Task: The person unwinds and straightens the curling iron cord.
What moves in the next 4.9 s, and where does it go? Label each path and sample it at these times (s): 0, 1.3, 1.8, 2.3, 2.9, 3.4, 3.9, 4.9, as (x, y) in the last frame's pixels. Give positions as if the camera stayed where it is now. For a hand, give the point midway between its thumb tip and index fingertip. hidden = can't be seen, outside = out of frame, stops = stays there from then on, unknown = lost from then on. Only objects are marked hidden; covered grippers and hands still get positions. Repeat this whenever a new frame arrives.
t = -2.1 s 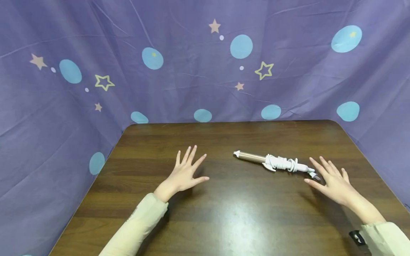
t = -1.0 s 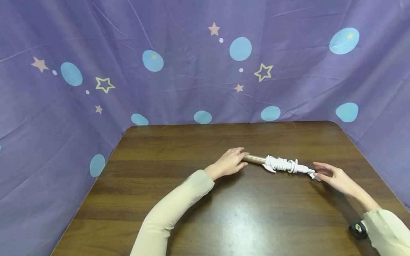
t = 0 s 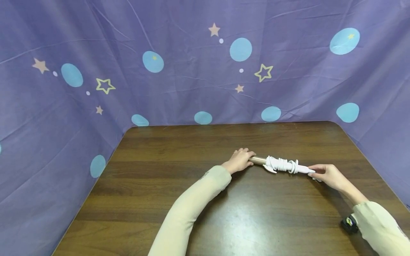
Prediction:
white and gold curling iron with cord: (276, 164) (248, 164) (235, 172) (227, 170) (226, 171) (226, 172) stops
left hand: (250, 160) (220, 164) (209, 174) (205, 173) (203, 174) (204, 174) stops
right hand: (305, 171) (280, 167) (269, 173) (265, 170) (274, 171) (272, 174) (271, 178) (267, 178)

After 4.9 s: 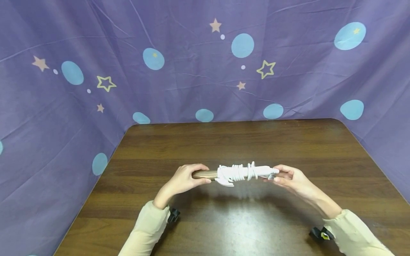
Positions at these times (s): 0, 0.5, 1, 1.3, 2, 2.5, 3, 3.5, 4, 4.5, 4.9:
right hand: (269, 177) (268, 178) (269, 177) (266, 175) (268, 172) (267, 174) (266, 174) (266, 176) (267, 168) (267, 167) (266, 163)

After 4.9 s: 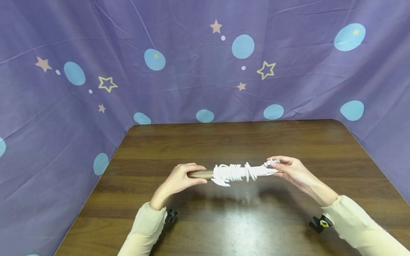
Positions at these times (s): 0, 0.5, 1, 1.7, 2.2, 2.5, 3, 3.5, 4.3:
white and gold curling iron with cord: (223, 173) (220, 168) (217, 165) (218, 172) (216, 172) (215, 171) (212, 167) (209, 163) (205, 164)
left hand: (201, 176) (199, 172) (196, 171) (196, 176) (194, 176) (193, 175) (191, 171) (188, 169) (184, 170)
right hand: (266, 163) (266, 166) (270, 171) (280, 151) (281, 146) (285, 148) (285, 157) (286, 169) (292, 176)

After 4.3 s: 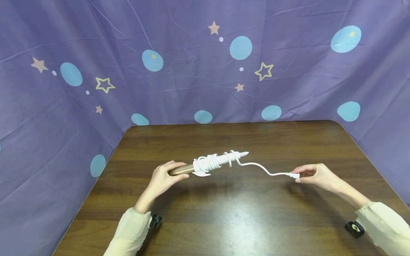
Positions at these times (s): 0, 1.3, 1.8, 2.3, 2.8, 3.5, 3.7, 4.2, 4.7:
right hand: (289, 177) (302, 157) (300, 168) (301, 176) (302, 181) (304, 182) (303, 181) (298, 172) (280, 171)

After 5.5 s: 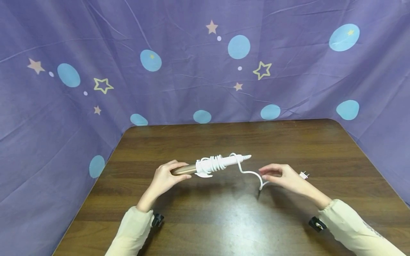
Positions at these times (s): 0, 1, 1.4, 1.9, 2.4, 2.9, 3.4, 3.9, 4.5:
right hand: (257, 174) (254, 176) (257, 167) (259, 160) (262, 162) (262, 170) (262, 173) (265, 165) (268, 156)

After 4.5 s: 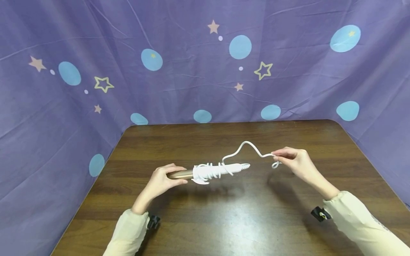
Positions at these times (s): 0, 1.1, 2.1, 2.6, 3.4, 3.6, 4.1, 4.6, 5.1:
white and gold curling iron with cord: (203, 172) (191, 163) (187, 159) (187, 159) (189, 161) (189, 161) (191, 161) (193, 162) (195, 163)
left hand: (182, 176) (170, 170) (168, 167) (168, 167) (170, 169) (170, 169) (171, 170) (174, 169) (176, 170)
right hand: (269, 156) (275, 168) (282, 183) (283, 188) (281, 188) (281, 188) (273, 182) (254, 170) (241, 165)

